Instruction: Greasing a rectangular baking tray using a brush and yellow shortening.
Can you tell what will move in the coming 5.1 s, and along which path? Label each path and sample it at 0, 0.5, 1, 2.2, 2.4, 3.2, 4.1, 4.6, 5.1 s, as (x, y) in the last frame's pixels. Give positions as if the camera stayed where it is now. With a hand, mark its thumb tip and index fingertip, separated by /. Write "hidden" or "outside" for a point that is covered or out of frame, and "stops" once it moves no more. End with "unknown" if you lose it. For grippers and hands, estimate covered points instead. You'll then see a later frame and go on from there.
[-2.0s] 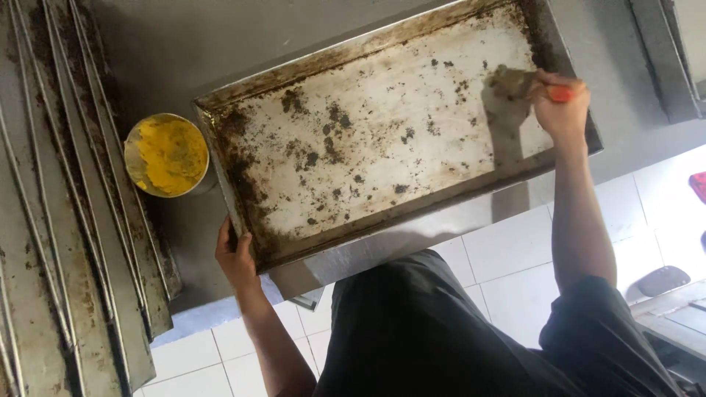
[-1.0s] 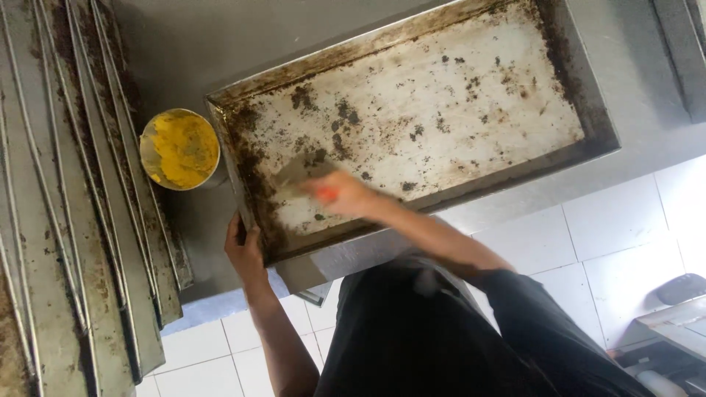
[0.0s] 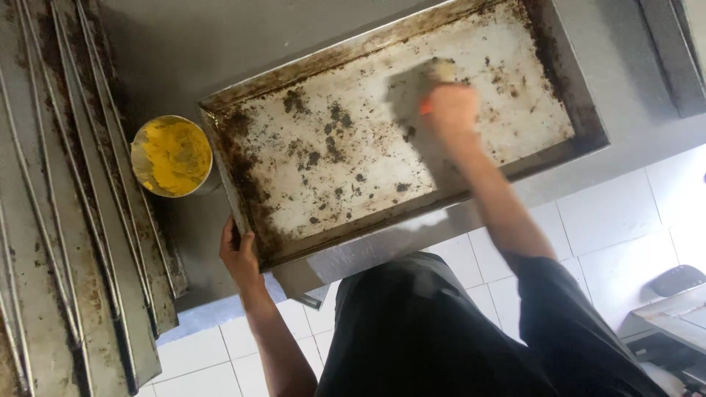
pastry brush with orange-red handle: (436, 88) (282, 199) (439, 73) (263, 178) (286, 128) (548, 3) (595, 113) (529, 151) (367, 202)
right hand: (445, 105)/(446, 111) (300, 197)/(285, 192) (442, 80)/(432, 76) (287, 184)/(284, 184) (290, 128)/(280, 135) outside (604, 111)/(607, 112) (525, 155)/(523, 152) (357, 200)/(355, 204)

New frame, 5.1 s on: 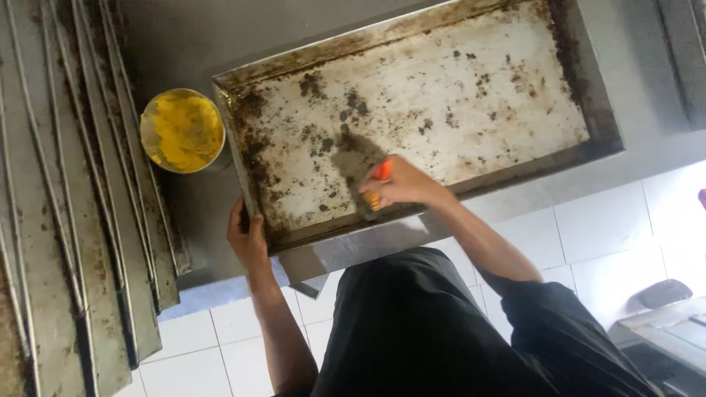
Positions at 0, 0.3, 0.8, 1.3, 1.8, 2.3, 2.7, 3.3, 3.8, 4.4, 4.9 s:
pastry brush with orange-red handle: (375, 189) (306, 219) (266, 172) (245, 119) (316, 96) (446, 39) (530, 9) (361, 70) (298, 102) (545, 15) (423, 71)
right hand: (365, 186)/(362, 191) (310, 219)/(300, 222) (266, 178)/(257, 183) (277, 120)/(250, 113) (319, 93)/(306, 89) (454, 49)/(446, 33) (533, 11)/(541, 9) (357, 83)/(366, 82) (303, 106)/(289, 90) (539, 17)/(537, 9) (424, 91)/(426, 91)

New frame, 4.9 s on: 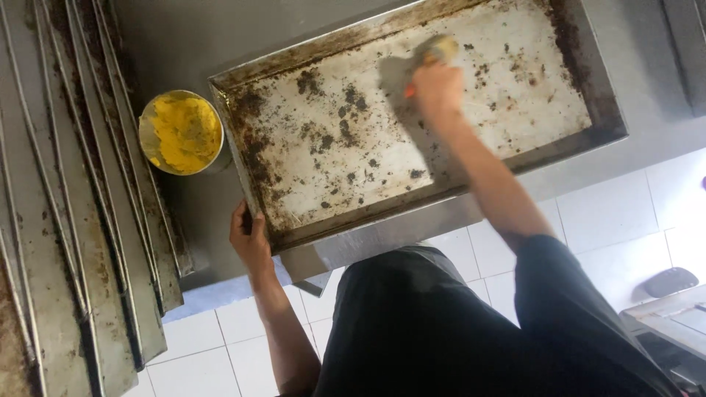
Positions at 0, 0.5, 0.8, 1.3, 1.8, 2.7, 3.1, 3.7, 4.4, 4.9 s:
pastry brush with orange-red handle: (428, 68) (279, 146) (306, 123) (521, 42) (504, 64) (302, 145) (453, 68) (505, 75) (275, 175) (391, 103)
right hand: (430, 89)/(432, 88) (310, 154)/(303, 153) (306, 123)/(294, 125) (522, 50)/(513, 38) (505, 88)/(515, 90) (310, 154)/(293, 149) (449, 81)/(438, 64) (512, 91)/(517, 93) (298, 185)/(298, 183) (398, 117)/(380, 103)

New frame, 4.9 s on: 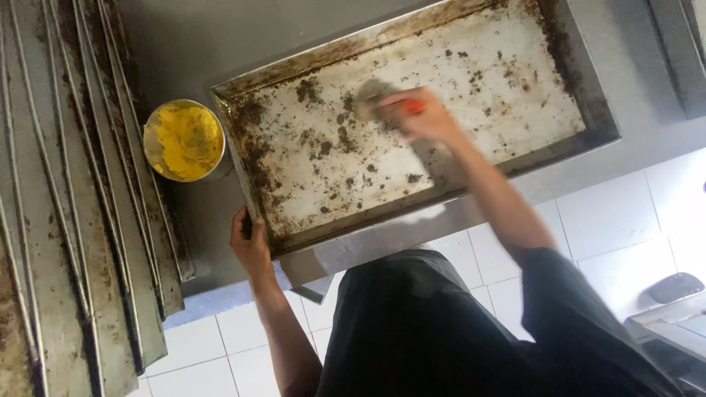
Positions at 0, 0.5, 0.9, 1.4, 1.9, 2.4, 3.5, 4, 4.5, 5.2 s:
pastry brush with orange-red handle: (389, 107) (551, 71) (429, 111) (275, 197) (405, 117) (554, 80) (290, 207) (508, 107) (508, 119) (297, 219)
right hand: (397, 121)/(379, 107) (537, 84)/(537, 73) (439, 136)/(444, 139) (295, 208)/(284, 203) (405, 137)/(392, 122) (549, 86)/(543, 76) (302, 218)/(283, 209) (515, 117)/(500, 105) (516, 142)/(525, 138) (308, 226)/(291, 222)

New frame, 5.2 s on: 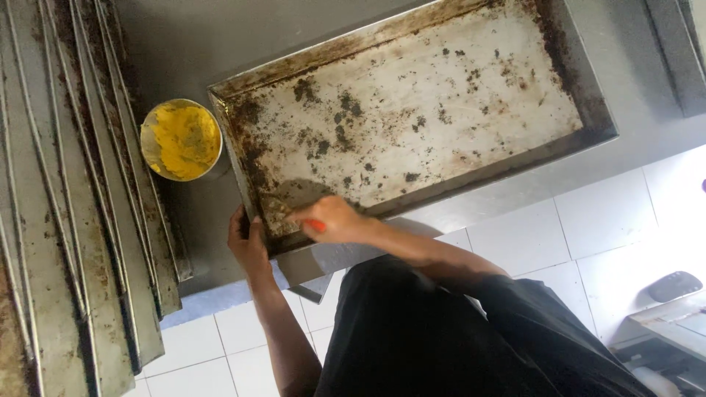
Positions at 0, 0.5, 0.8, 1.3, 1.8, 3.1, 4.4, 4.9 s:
pastry brush with orange-red handle: (293, 216) (501, 126) (564, 115) (411, 181) (297, 229) (392, 197) (569, 138) (396, 200)
right hand: (304, 223)/(287, 219) (501, 137)/(485, 122) (561, 123)/(552, 110) (436, 203)/(434, 208) (317, 235)/(292, 228) (393, 201)/(395, 198) (572, 137)/(562, 125) (397, 205)/(391, 199)

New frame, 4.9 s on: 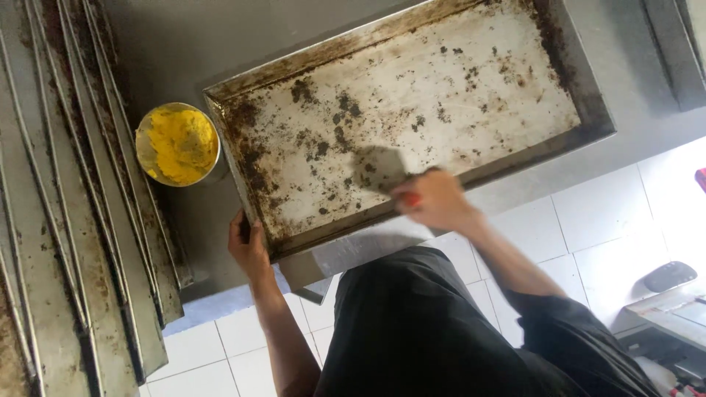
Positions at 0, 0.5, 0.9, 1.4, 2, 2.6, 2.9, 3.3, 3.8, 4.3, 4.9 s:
pastry brush with orange-red handle: (399, 197) (289, 242) (452, 157) (484, 139) (375, 197) (475, 121) (325, 192) (332, 173) (545, 93) (330, 157) (437, 90)
left hand: (256, 222)/(244, 209) (255, 222)/(244, 210) (257, 218)/(246, 207) (258, 217)/(246, 207) (252, 224)/(239, 214) (283, 211)/(270, 197) stops
right hand: (400, 202)/(394, 196) (294, 252)/(282, 247) (458, 170)/(443, 155) (496, 151)/(509, 161) (380, 210)/(363, 201) (469, 151)/(488, 146) (335, 206)/(325, 195) (340, 186)/(321, 173) (537, 101)/(533, 87) (337, 173)/(340, 172) (446, 100)/(429, 87)

